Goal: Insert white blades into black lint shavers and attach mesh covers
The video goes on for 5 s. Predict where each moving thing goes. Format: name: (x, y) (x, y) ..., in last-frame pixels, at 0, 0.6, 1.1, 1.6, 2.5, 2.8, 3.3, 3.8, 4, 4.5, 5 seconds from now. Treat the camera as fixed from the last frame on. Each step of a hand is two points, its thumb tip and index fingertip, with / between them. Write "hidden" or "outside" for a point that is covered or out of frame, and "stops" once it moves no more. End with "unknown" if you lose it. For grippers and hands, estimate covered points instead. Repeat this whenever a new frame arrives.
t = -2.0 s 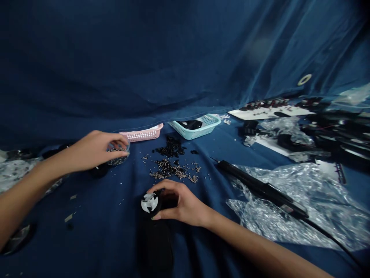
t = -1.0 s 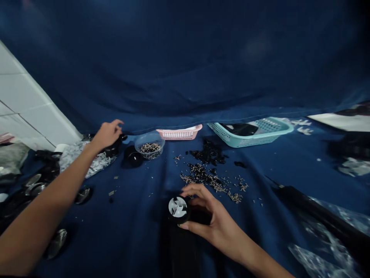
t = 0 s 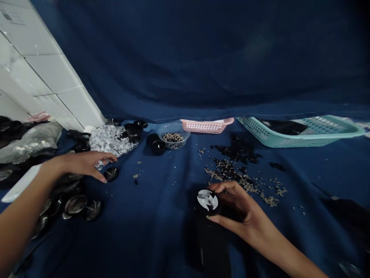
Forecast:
black lint shaver: (212, 232) (209, 237) (212, 264) (212, 264) (193, 226) (187, 227) (190, 219) (192, 221) (192, 224) stops
round mesh cover: (112, 174) (152, 155) (235, 233) (282, 178) (247, 197) (250, 199) (227, 211) (214, 214) (213, 213) (215, 215) (212, 214)
left hand: (108, 176)/(117, 161) (149, 159)/(156, 145) (243, 235)/(232, 209) (204, 205)/(198, 174) (192, 200)/(205, 188) (191, 183)/(213, 186) (190, 181)/(198, 189) (193, 189)/(202, 196) (197, 190)/(205, 198) stops
right hand: (210, 213)/(212, 192) (206, 218)/(212, 194) (221, 257)/(223, 201) (264, 183)/(267, 158) (246, 219)/(240, 179) (245, 222)/(244, 180) (226, 235)/(218, 190) (215, 237)/(209, 195) (217, 234)/(209, 190) (218, 236)/(207, 194) (217, 237)/(208, 196)

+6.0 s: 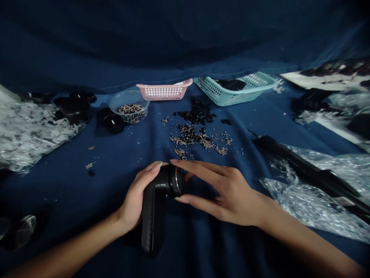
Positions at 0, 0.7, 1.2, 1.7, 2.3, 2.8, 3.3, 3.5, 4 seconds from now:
black lint shaver: (154, 205) (155, 207) (151, 209) (154, 209) (161, 203) (153, 207) (159, 240) (162, 227) (173, 267)
round mesh cover: (177, 181) (176, 181) (176, 182) (178, 183) (192, 186) (179, 189) (182, 194) (184, 197) hidden
left hand: (161, 162)/(175, 166) (162, 164)/(170, 167) (159, 163)/(165, 161) (161, 161)/(168, 162) (167, 192)/(175, 172) (160, 176)/(170, 169) (164, 193)/(164, 171) (168, 182)/(176, 173) (184, 205)/(192, 188)
right hand: (182, 199)/(171, 164) (184, 218)/(168, 151) (178, 206)/(163, 165) (176, 212)/(167, 164) (176, 190)/(195, 196) (197, 153)/(187, 198) (157, 241)/(117, 198) (188, 147)/(158, 149) outside/(137, 254)

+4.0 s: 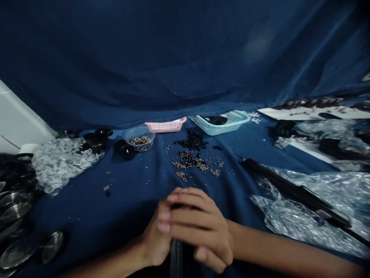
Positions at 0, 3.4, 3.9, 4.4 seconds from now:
right hand: (190, 264)/(157, 229) (182, 213)/(169, 200) unknown

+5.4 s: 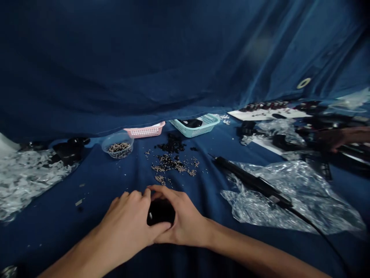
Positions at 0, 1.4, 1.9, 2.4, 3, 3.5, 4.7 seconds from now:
black lint shaver: (161, 212) (168, 227) (167, 231) (166, 232) (166, 233) (162, 240) (157, 221)
white plastic blade: hidden hidden hidden hidden (62, 136) (154, 189) (173, 168)
left hand: (163, 220)/(150, 201) (55, 163)/(32, 165) unknown
right hand: (147, 247)/(147, 189) (154, 228)/(149, 200) (155, 229)/(150, 198) (155, 225)/(151, 201) (154, 227)/(151, 199) (161, 221)/(160, 168) (175, 174)/(171, 162)

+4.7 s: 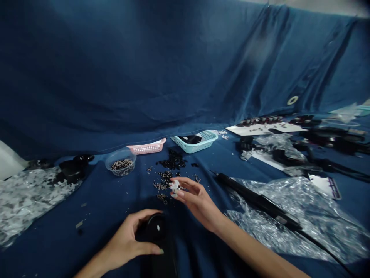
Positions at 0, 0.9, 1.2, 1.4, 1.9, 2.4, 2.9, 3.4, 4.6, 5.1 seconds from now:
black lint shaver: (159, 246) (140, 251) (142, 253) (144, 254) (144, 254) (146, 251) (151, 247) (150, 252) (149, 249) (148, 250)
white plastic blade: (175, 187) (162, 212) (159, 218) (158, 220) (156, 223) (156, 219) (158, 221) (156, 221) (157, 218) (159, 214)
left hand: (163, 250)/(164, 214) (139, 204)/(150, 208) (140, 206)/(152, 209) (142, 208)/(153, 210) (142, 209)/(151, 209) (142, 211)/(149, 210) (145, 207)/(149, 203) (144, 207)/(150, 204) (144, 207)/(155, 207) (144, 208)/(154, 207)
right hand: (176, 193)/(172, 180) (163, 230)/(158, 200) (161, 236)/(155, 208) (159, 237)/(153, 209) (156, 238)/(151, 213) (154, 234)/(150, 212) (153, 234)/(149, 212) (157, 236)/(148, 211) (160, 229)/(151, 209) (163, 221)/(155, 206)

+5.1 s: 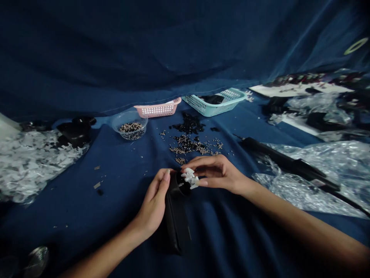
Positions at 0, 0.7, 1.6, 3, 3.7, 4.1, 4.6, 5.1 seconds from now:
black lint shaver: (176, 210) (166, 207) (171, 215) (175, 225) (175, 231) (174, 234) (177, 228) (171, 236)
white plastic blade: (190, 178) (190, 180) (184, 193) (185, 192) (189, 198) (187, 200) (187, 195) (196, 184)
left hand: (167, 172)/(176, 171) (158, 170)/(168, 175) (164, 178)/(174, 178) (165, 178)/(175, 181) (171, 181)/(176, 184) (172, 181)/(179, 185) (170, 181)/(178, 186) (166, 183)/(183, 188)
right hand: (197, 186)/(183, 170) (195, 190)/(185, 170) (191, 201)/(178, 184) (191, 208)/(180, 180) (196, 207)/(183, 191) (193, 211)/(181, 194) (193, 206)/(180, 187) (204, 194)/(188, 174)

